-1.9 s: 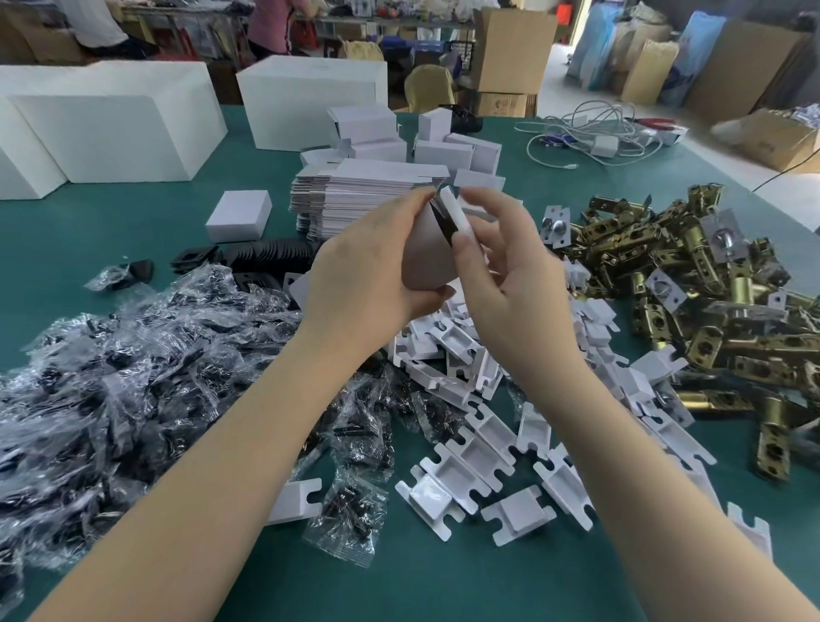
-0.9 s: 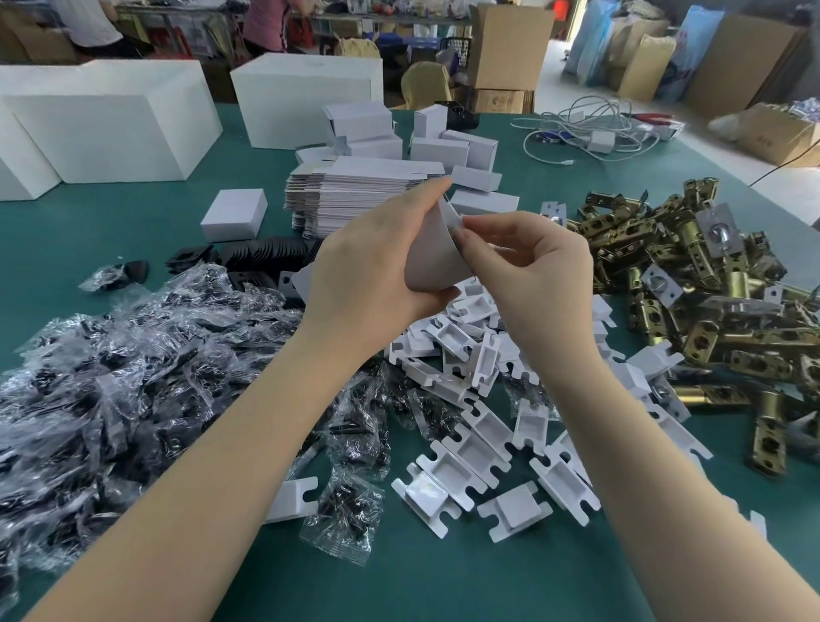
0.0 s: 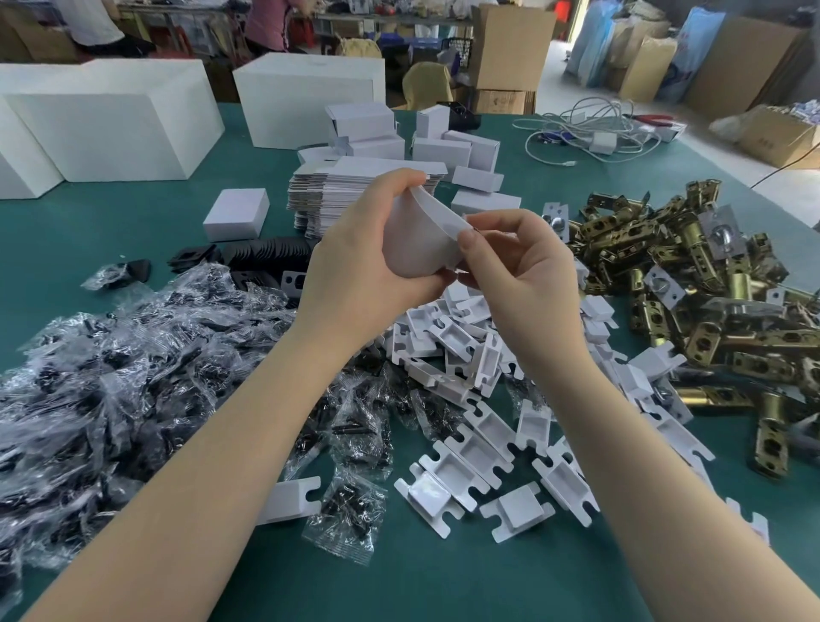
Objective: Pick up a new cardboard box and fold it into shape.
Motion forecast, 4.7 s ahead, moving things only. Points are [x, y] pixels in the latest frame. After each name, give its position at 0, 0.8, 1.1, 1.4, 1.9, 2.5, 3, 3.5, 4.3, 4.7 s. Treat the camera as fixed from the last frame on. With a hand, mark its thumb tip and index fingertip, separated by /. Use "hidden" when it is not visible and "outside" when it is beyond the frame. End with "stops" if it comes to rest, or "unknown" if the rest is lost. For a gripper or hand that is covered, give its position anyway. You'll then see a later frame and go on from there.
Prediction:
small white cardboard box: [423, 236] [430, 247] [432, 252] [432, 252] [432, 251] [430, 246] [430, 248] [424, 247] [434, 264] [419, 263]
left hand: [450, 274]/[419, 174] [455, 290]/[431, 187] [453, 297]/[436, 194] [454, 297]/[437, 189] [449, 296]/[438, 188] [454, 292]/[433, 180] [457, 293]/[434, 186] [456, 288]/[430, 186] [452, 306]/[435, 208] [459, 291]/[428, 199]
right hand: [464, 235]/[465, 230] [463, 238]/[471, 241] [466, 245]/[474, 248] [466, 242]/[473, 244] [468, 238]/[470, 241] [465, 230]/[469, 235] [463, 234]/[465, 233] [457, 240]/[460, 234] [462, 248]/[464, 245] [452, 242]/[452, 233]

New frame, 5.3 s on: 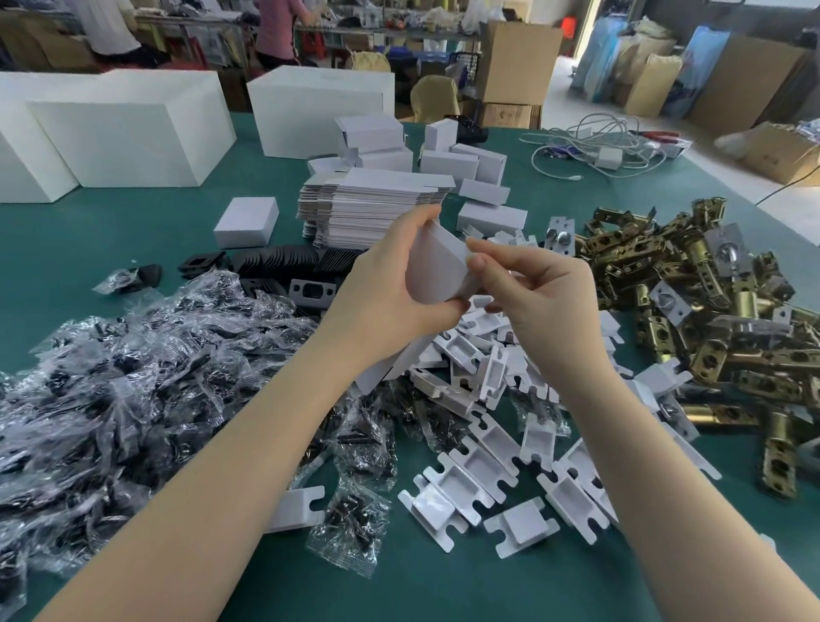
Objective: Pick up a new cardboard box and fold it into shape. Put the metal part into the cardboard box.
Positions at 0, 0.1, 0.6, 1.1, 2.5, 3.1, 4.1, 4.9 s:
small white cardboard box: [433, 276] [435, 276] [434, 294] [434, 293] [445, 271] [430, 272] [461, 261] [469, 296]
left hand: [468, 303]/[438, 203] [471, 302]/[442, 205] [470, 311]/[455, 222] [469, 312]/[453, 219] [456, 304]/[476, 218] [456, 301]/[465, 241] [419, 220]/[464, 269] [464, 312]/[446, 275]
right hand: [470, 254]/[469, 237] [469, 253]/[472, 234] [473, 252]/[469, 238] [472, 254]/[468, 240] [472, 251]/[476, 259] [450, 276]/[454, 254] [459, 303]/[457, 272] [689, 277]/[706, 279]

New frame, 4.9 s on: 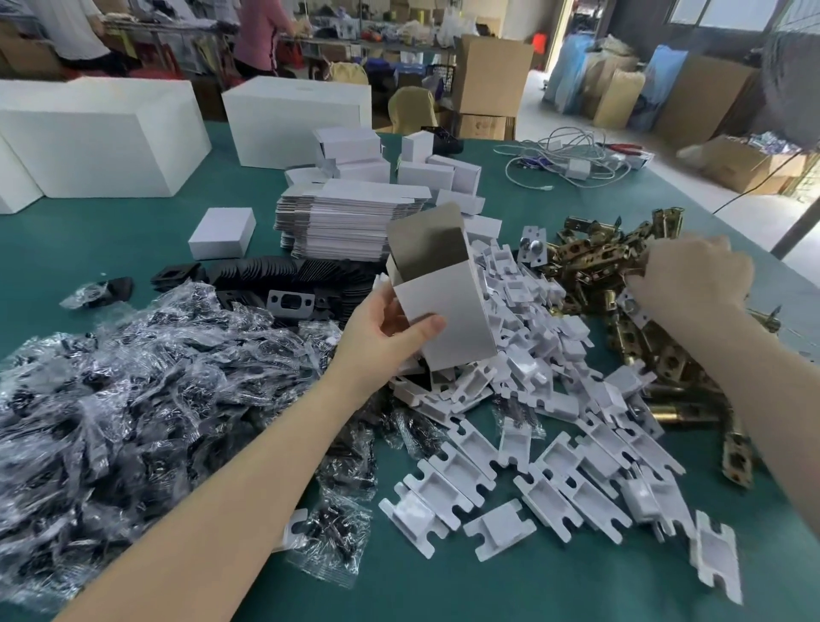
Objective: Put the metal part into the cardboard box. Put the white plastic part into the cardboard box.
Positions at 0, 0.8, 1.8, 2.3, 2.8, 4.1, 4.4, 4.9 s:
small white cardboard box: [445, 305] [442, 305] [442, 304] [431, 293] [449, 310] stops
brass door latch: hidden hidden [574, 306] [629, 294] [453, 237] hidden hidden hidden
silver metal latch faceplate: hidden [702, 265] [650, 425] stops
white plastic part: hidden hidden hidden hidden hidden [530, 361] [527, 305] [472, 256]
left hand: [439, 321]/[421, 284] [440, 322]/[421, 285] [439, 321]/[420, 282] [433, 302]/[415, 261] [444, 332]/[434, 289] stops
right hand: [651, 283]/[665, 285] [682, 254]/[703, 252] [556, 317]/[554, 295] [646, 262]/[648, 259] [467, 208]/[468, 196] [547, 355]/[535, 351] [518, 317]/[517, 293] [468, 259]/[449, 225]

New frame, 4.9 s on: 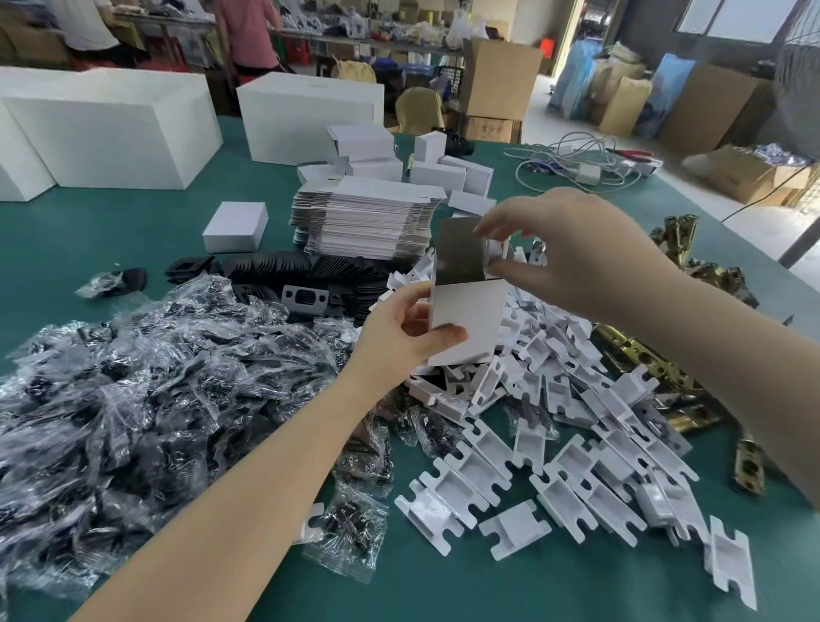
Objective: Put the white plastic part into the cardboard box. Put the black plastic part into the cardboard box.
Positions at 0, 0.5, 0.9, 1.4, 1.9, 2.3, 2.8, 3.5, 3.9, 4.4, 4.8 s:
black strike plate: [305, 300] [305, 300] [305, 300] [320, 272] [337, 241] [373, 219] [413, 189] [489, 270] [487, 266] [475, 260] [475, 252]
left hand: [464, 330]/[453, 287] [461, 328]/[452, 289] [451, 323]/[451, 267] [332, 293]/[328, 277] [346, 235]/[335, 232] [378, 210]/[380, 194] [399, 175]/[400, 142] [488, 260]/[510, 257] [484, 253]/[508, 250] [475, 250]/[495, 247] [471, 242]/[489, 238]
right hand: [490, 259]/[472, 225] [501, 289]/[479, 269] [456, 324]/[480, 282] [458, 325]/[483, 294] [460, 324]/[485, 296] [460, 324]/[483, 295] [461, 324]/[479, 295] [460, 323]/[480, 296] [457, 325]/[476, 297] [455, 320]/[477, 295] [464, 316]/[482, 284]

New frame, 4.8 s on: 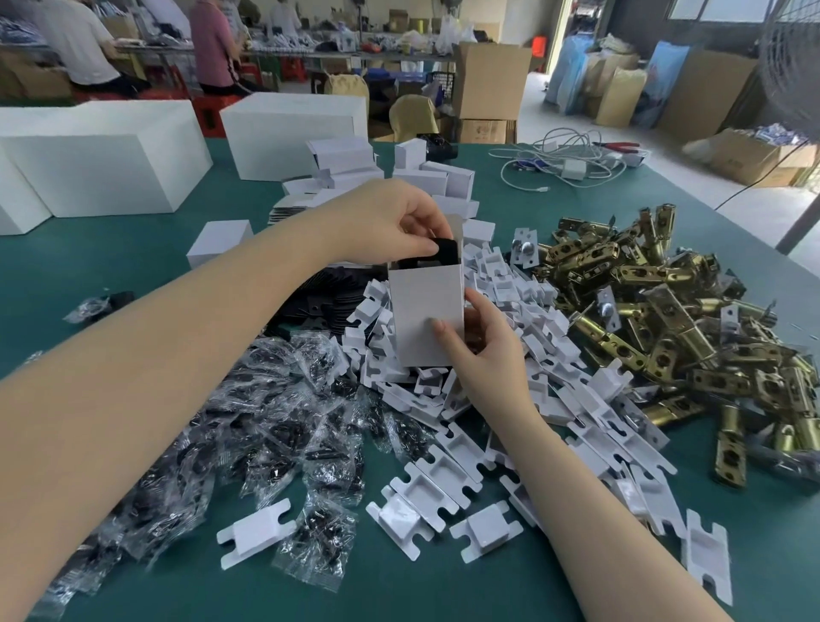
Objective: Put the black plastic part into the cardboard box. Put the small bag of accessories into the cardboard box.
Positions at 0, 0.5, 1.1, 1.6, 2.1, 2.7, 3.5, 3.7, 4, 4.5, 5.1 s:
small clear bag of screws: hidden hidden hidden [297, 351] [272, 277] [424, 237] hidden hidden hidden hidden hidden
left hand: [435, 247]/[452, 242] [431, 257]/[442, 255] [415, 215]/[426, 215] [305, 357]/[324, 319] [282, 261]/[289, 256] [421, 209]/[431, 202] [406, 258]/[451, 281] [410, 268]/[425, 225] [403, 283]/[399, 253] [411, 283]/[431, 273] [412, 273]/[408, 238]
right hand: [434, 320]/[452, 287] [434, 321]/[452, 288] [436, 328]/[455, 297] [435, 341]/[448, 304] [438, 337]/[449, 295] [436, 337]/[448, 295] [438, 337]/[448, 296] [438, 338]/[449, 294] [439, 337]/[463, 286] [465, 296]/[459, 272] [470, 271]/[468, 234]

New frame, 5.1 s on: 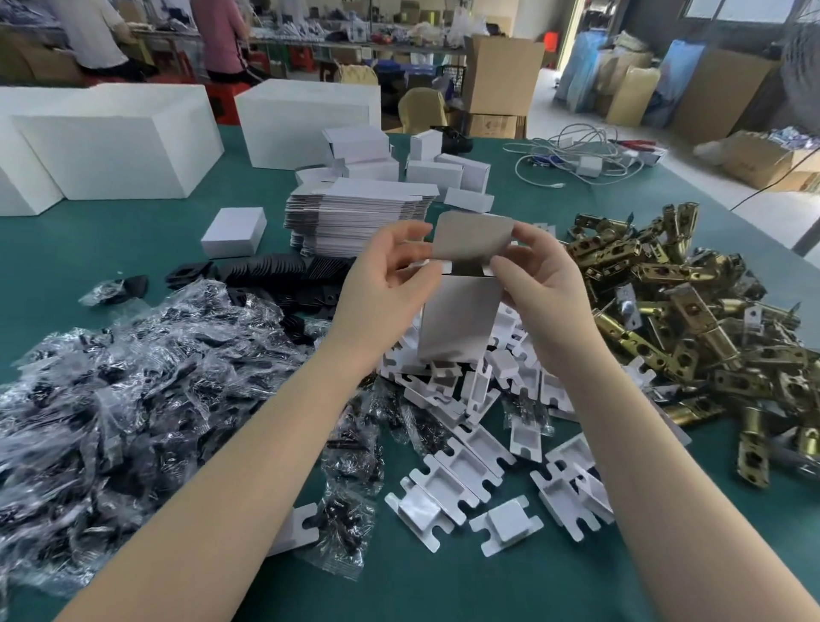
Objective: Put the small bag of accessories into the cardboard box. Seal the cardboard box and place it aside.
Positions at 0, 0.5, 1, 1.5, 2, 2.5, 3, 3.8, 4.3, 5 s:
small white cardboard box: [459, 305] [454, 313] [454, 316] [454, 313] [455, 315] [453, 310] [428, 279] [429, 258] [210, 163] [239, 212]
left hand: [437, 263]/[434, 228] [423, 271]/[451, 259] [447, 283]/[463, 260] [439, 266]/[451, 252] [443, 279]/[455, 264] [448, 296]/[462, 252] [396, 248]/[395, 251] [410, 254]/[408, 248] [196, 163]/[195, 167] [239, 208]/[221, 208]
right hand: [494, 263]/[493, 226] [478, 282]/[482, 270] [471, 289]/[473, 259] [473, 267]/[476, 256] [476, 284]/[475, 274] [467, 318]/[466, 261] [455, 305]/[466, 265] [459, 261]/[469, 226] [449, 296]/[466, 257] [441, 305]/[449, 280]

